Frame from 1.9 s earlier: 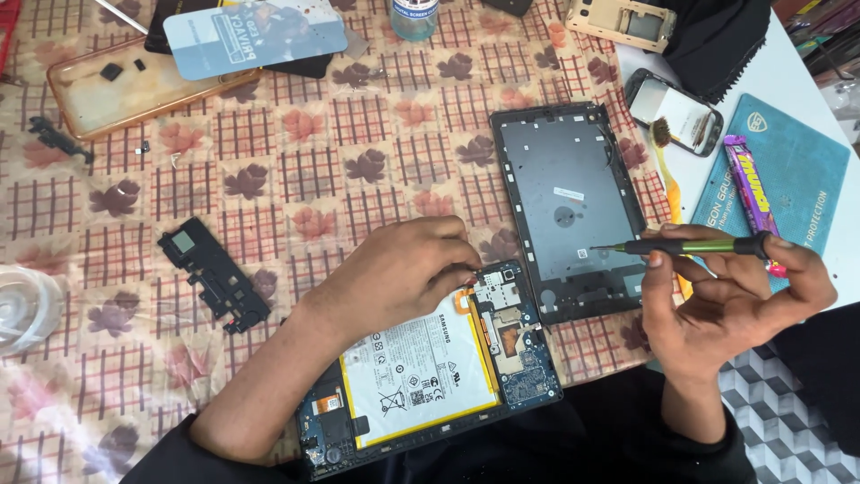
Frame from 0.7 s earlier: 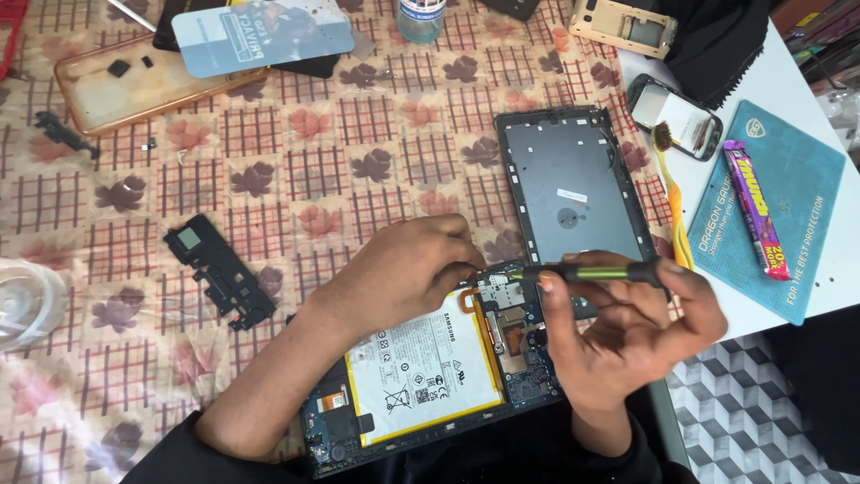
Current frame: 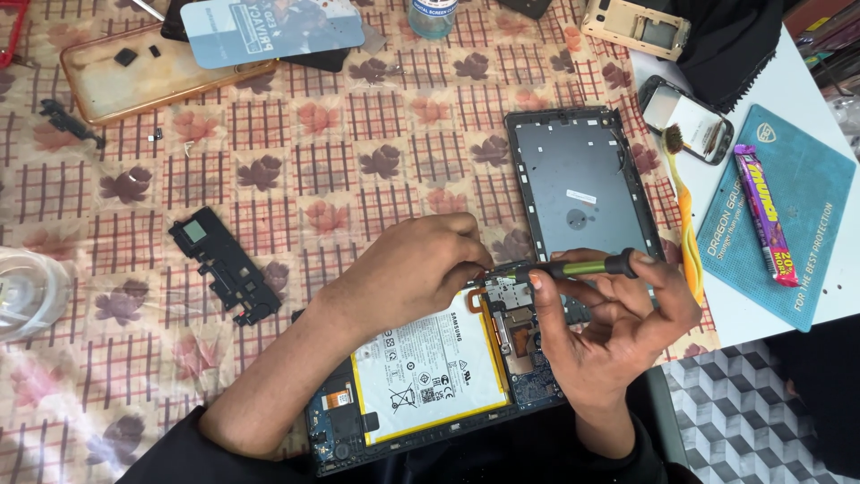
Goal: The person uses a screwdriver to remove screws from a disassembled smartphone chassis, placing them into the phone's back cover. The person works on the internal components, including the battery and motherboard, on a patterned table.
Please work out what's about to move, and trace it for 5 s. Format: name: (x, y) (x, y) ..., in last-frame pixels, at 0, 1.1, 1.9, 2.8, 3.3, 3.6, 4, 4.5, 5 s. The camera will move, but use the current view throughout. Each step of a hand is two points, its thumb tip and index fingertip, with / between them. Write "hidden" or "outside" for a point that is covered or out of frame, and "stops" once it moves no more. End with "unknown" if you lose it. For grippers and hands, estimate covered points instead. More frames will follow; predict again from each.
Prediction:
green and black screwdriver: (562, 269) (542, 275) (540, 256) (538, 260) (696, 228) (674, 227) (669, 219) (695, 236) (698, 243)
left hand: (476, 273)/(481, 273) (477, 279)/(482, 274) (475, 277)/(480, 270) (479, 280)/(475, 276) (483, 278)/(482, 270) (486, 278)/(484, 269) (485, 277)/(482, 268) (497, 425)/(538, 308) (508, 431)/(545, 323)
right hand: (546, 277)/(639, 258) (518, 281)/(592, 265) (513, 264)/(583, 237) (506, 265)/(582, 241) (666, 232)/(773, 244) (646, 234)/(756, 240) (642, 229)/(751, 226) (661, 245)/(788, 252) (667, 254)/(793, 261)

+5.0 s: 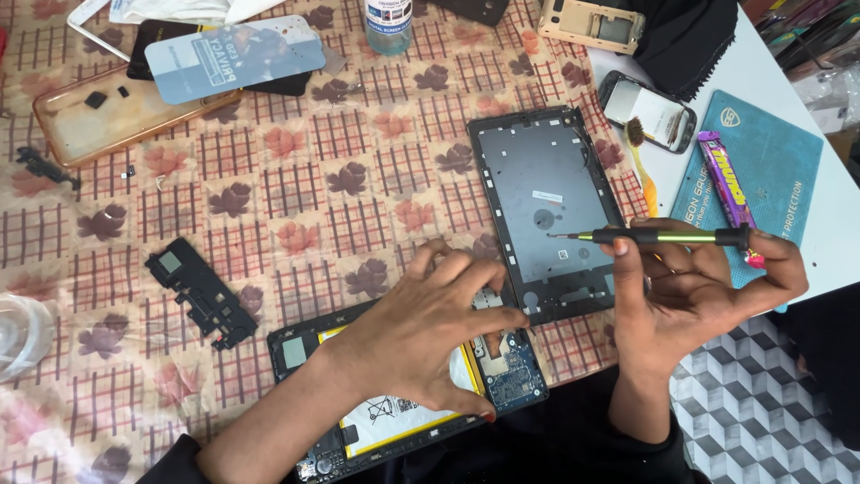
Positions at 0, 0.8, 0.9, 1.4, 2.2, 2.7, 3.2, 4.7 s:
green and black screwdriver: (653, 235) (643, 283) (630, 296) (570, 292) (556, 267) (555, 288) (506, 291) (506, 295)
opened Samsung device chassis with battery: (408, 372) (382, 356) (378, 356) (370, 355) (375, 369) stops
left hand: (483, 435)/(516, 325) (487, 398)/(505, 330) (484, 389)/(500, 319) (433, 254)/(450, 217) (438, 284)/(454, 259) (427, 269)/(449, 260) (433, 282)/(451, 264) (429, 288)/(450, 268)
right hand: (626, 248)/(740, 247) (622, 278)/(736, 259) (608, 297)/(717, 266) (542, 295)/(637, 274) (536, 277)/(626, 256) (537, 295)/(586, 293) (491, 305)/(567, 263) (490, 305)/(566, 267)

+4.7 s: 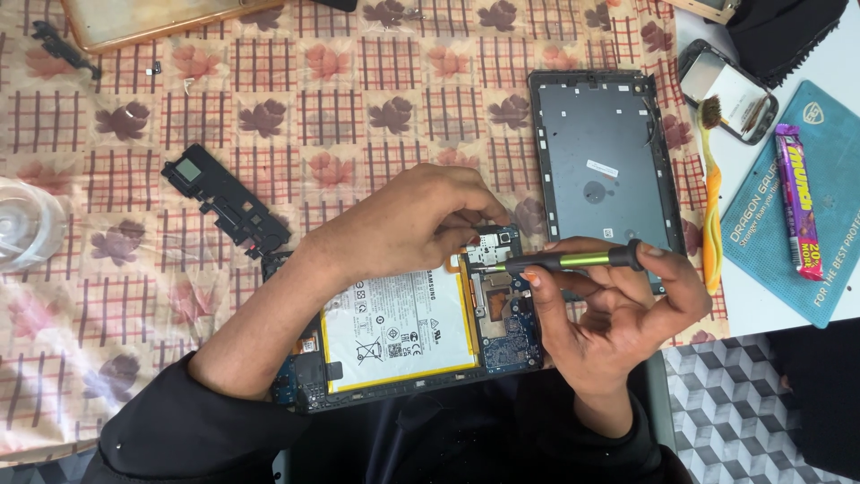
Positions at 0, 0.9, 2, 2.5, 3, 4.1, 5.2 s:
green and black screwdriver: (562, 259) (546, 254) (533, 263) (499, 293) (525, 276) (627, 338) (573, 331)
opened Samsung device chassis with battery: (404, 316) (404, 318) (404, 319) (404, 318) (407, 317) (419, 341) (481, 264)
black plastic speaker module: (226, 199) (226, 199) (226, 199) (226, 199) (226, 199) (226, 199) (271, 211)
left hand: (475, 240)/(501, 223) (476, 237)/(500, 224) (474, 240)/(500, 220) (476, 242)/(500, 221) (466, 237)/(498, 224) (447, 393)/(483, 288) (301, 215)/(253, 150)
right hand: (540, 267)/(639, 238) (527, 266)/(611, 237) (515, 273)/(596, 245) (493, 291)/(510, 282) (513, 288)/(569, 274) (598, 321)/(738, 366) (551, 338)/(640, 327)

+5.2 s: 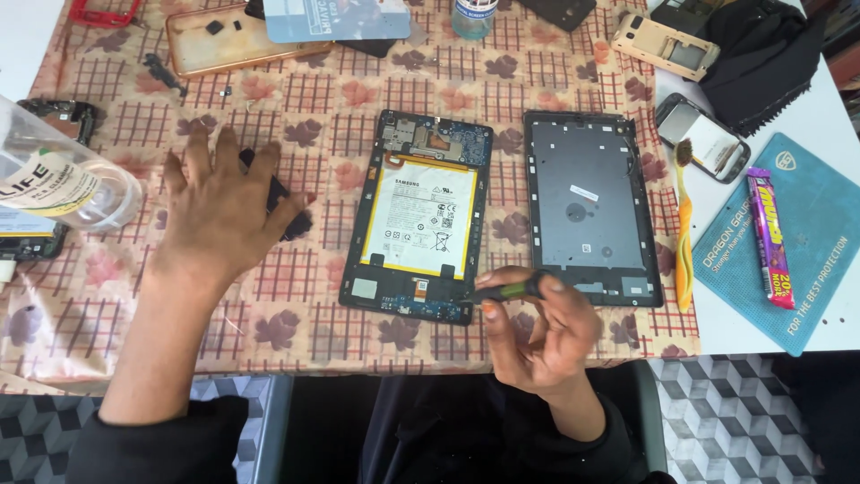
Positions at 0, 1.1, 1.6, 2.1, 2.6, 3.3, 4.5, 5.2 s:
green and black screwdriver: (503, 292) (597, 282) (589, 284) (594, 280) (586, 279) stops
black plastic speaker module: (277, 195) (428, 313) (467, 310) (441, 322) (451, 326) (460, 326) (476, 324) (473, 323)
left hand: (301, 202)/(270, 147) (477, 293)/(485, 265) (504, 309)/(507, 287) (398, 319)/(403, 293) (434, 346)/(429, 316) (472, 364)/(472, 328) (478, 353)/(483, 294) (479, 354)/(482, 319)
right hand: (492, 306)/(549, 279) (577, 276)/(669, 243) (574, 280)/(666, 249) (579, 280)/(681, 256) (569, 276)/(670, 252) (567, 278)/(664, 252) (566, 278)/(666, 255) (567, 281)/(672, 250)

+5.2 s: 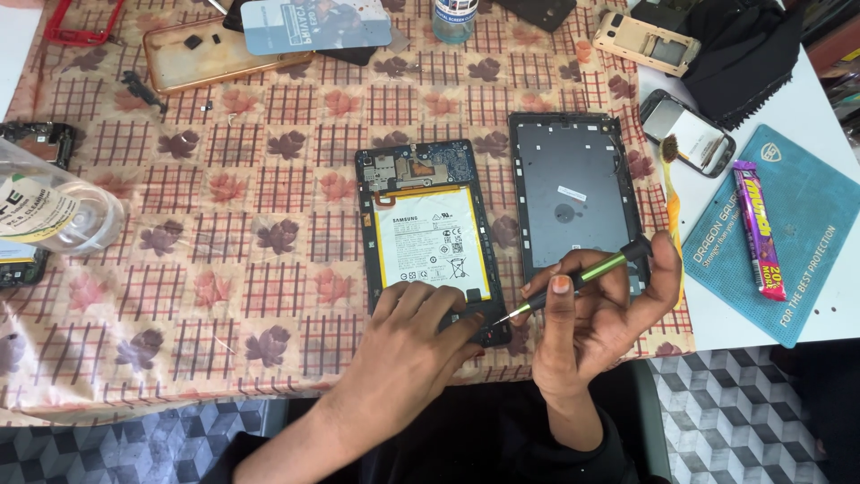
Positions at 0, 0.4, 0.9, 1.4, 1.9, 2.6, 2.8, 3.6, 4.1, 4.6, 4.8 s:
green and black screwdriver: (575, 280) (586, 290) (560, 323) (541, 322) (565, 323) (656, 264) (662, 256) (636, 274) (590, 307) stops
opened Samsung device chassis with battery: (430, 247) (422, 238) (407, 232) (417, 236) (422, 239) stops
black plastic speaker module: (464, 327) (458, 338) (423, 327) (431, 323) (434, 331) stops
left hand: (472, 358)/(474, 322) (477, 331)/(473, 318) (468, 327)/(461, 300) (452, 324)/(485, 294) (448, 316)/(475, 307) (446, 322)/(480, 315) stops
right hand: (557, 281)/(662, 246) (562, 296)/(669, 270) (543, 321)/(639, 315) (520, 325)/(595, 305) (545, 319)/(625, 321) (637, 258)/(719, 279) (633, 258)/(726, 274) (603, 275)/(687, 287) (555, 306)/(602, 299) (555, 306)/(634, 286) (557, 307)/(631, 288)

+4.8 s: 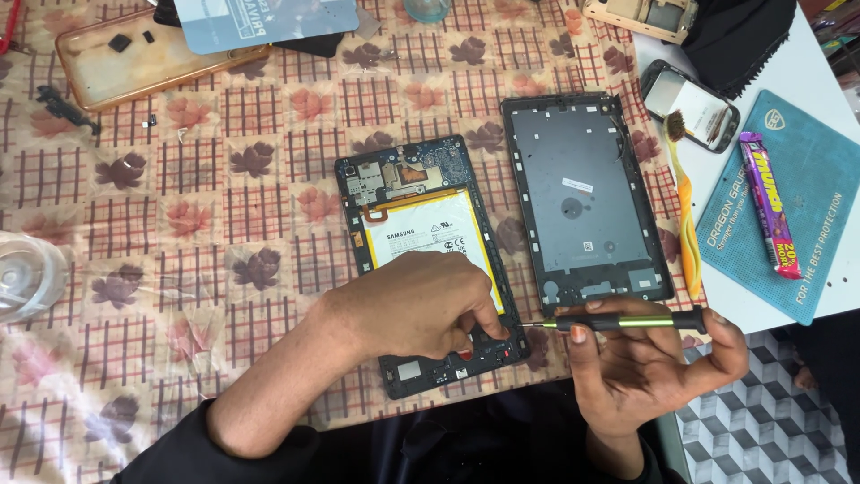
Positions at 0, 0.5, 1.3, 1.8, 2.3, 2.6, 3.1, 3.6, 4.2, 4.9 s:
green and black screwdriver: (617, 321) (618, 321) (566, 339) (566, 338) (561, 355) (576, 348) (569, 335) (631, 307) (651, 228) (624, 349)
right hand: (576, 321)/(655, 297) (576, 321)/(656, 294) (537, 357)/(612, 329) (558, 370)/(595, 328) (570, 391)/(587, 370) (563, 368)/(616, 340) (550, 363)/(613, 336) (606, 304)/(659, 309) (631, 230)/(727, 239) (605, 337)/(717, 354)

